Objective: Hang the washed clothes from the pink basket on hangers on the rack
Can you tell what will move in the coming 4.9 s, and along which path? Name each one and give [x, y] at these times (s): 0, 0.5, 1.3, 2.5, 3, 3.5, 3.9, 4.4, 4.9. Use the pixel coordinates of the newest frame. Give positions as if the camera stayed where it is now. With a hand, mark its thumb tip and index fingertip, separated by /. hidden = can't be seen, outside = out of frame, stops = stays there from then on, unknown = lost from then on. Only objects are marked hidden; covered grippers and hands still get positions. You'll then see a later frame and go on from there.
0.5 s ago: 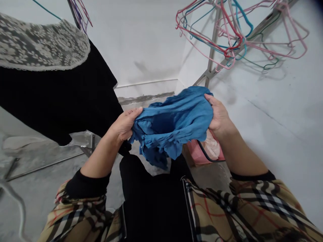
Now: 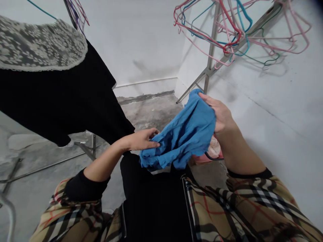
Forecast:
blue dress: [182, 134] [179, 130] [154, 134] [153, 143] [143, 144] [142, 146] stops
red hanger: [207, 28] [207, 28] [207, 28] [207, 28] outside [206, 4] [207, 4] [209, 0] outside
left hand: [162, 147]/[163, 139] [163, 119]/[163, 120] [147, 110]/[143, 110] [142, 107]/[139, 104] [140, 109]/[136, 104] [136, 109]/[134, 105] [135, 109]/[134, 106] stops

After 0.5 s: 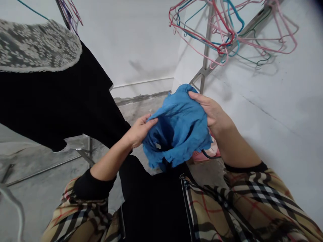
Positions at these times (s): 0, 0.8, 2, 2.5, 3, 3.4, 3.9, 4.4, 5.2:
blue dress: [177, 129] [151, 134] [151, 143] [140, 145] [140, 147] [139, 147] [139, 148] [139, 149] [140, 138]
red hanger: [203, 28] [203, 28] [203, 28] outside [200, 5] [201, 5] [203, 1] outside [180, 132]
left hand: [160, 119]/[160, 120] [144, 111]/[140, 111] [139, 108]/[136, 104] [136, 109]/[132, 105] [132, 109]/[131, 105] [131, 110]/[130, 106] [134, 111]/[133, 107] [133, 111]/[132, 107] [133, 110]/[132, 103]
right hand: [186, 93]/[181, 100] [168, 127]/[164, 121] [200, 93]/[199, 90] [226, 34]/[222, 34] [246, 16]/[241, 17] [231, 26]/[232, 28] [232, 11]/[227, 15] [230, 7]/[225, 11] [195, 133]/[185, 135]

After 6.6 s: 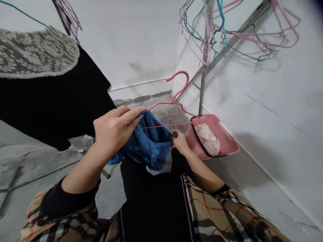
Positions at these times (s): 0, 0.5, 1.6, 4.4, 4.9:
blue dress: [147, 143] [152, 140] [152, 140] [107, 95] [107, 95]
red hanger: [167, 111] [151, 115] [148, 114] hidden hidden
left hand: [140, 117]/[142, 107] [124, 124]/[125, 116] [122, 122]/[123, 116] [172, 125]/[168, 124] [174, 127]/[171, 126]
right hand: [170, 134]/[172, 133] [187, 125]/[188, 123] [187, 122]/[187, 110] unknown

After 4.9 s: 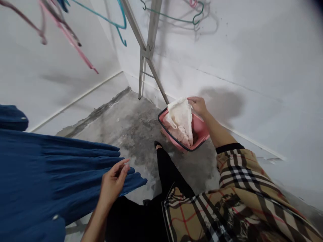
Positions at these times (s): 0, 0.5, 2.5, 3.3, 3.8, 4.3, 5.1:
white lace dress: hidden [189, 119] outside outside outside outside outside
light blue hanger: [108, 17] [108, 17] [108, 17] outside outside [181, 166] [154, 193]
left hand: [129, 165]/[128, 160] [128, 183]/[129, 170] outside/[89, 220] outside outside [62, 216]/[63, 216] [85, 212]/[80, 217]

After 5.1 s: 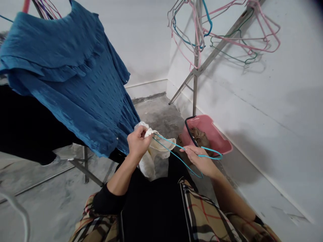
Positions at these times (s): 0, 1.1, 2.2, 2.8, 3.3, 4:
white lace dress: [154, 153] [156, 150] [157, 148] [159, 145] [162, 150] [170, 119]
light blue hanger: [182, 153] [177, 132] [163, 129] [161, 129] [168, 132] [166, 63]
left hand: [151, 133]/[148, 135] [147, 134]/[152, 130] [131, 134]/[135, 130] [134, 134]/[136, 132] [141, 136]/[143, 134] [135, 133]/[130, 124]
right hand: [186, 149]/[181, 152] [194, 133]/[192, 130] [191, 133]/[191, 132] [192, 136]/[190, 130] [189, 138]/[185, 140] [192, 85]/[187, 89]

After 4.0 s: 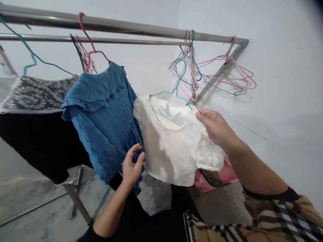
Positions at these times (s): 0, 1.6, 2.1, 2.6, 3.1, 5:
white lace dress: [174, 141] [148, 100] stops
light blue hanger: [173, 101] hidden hidden [145, 83] [145, 83] hidden
small white cloth: hidden hidden [207, 154] [202, 158] [179, 152] [182, 174]
left hand: [143, 153]/[138, 145] [175, 149]/[171, 147] [178, 153]/[174, 152] [183, 158]/[182, 145] [157, 135]/[158, 132] [149, 158]/[153, 150]

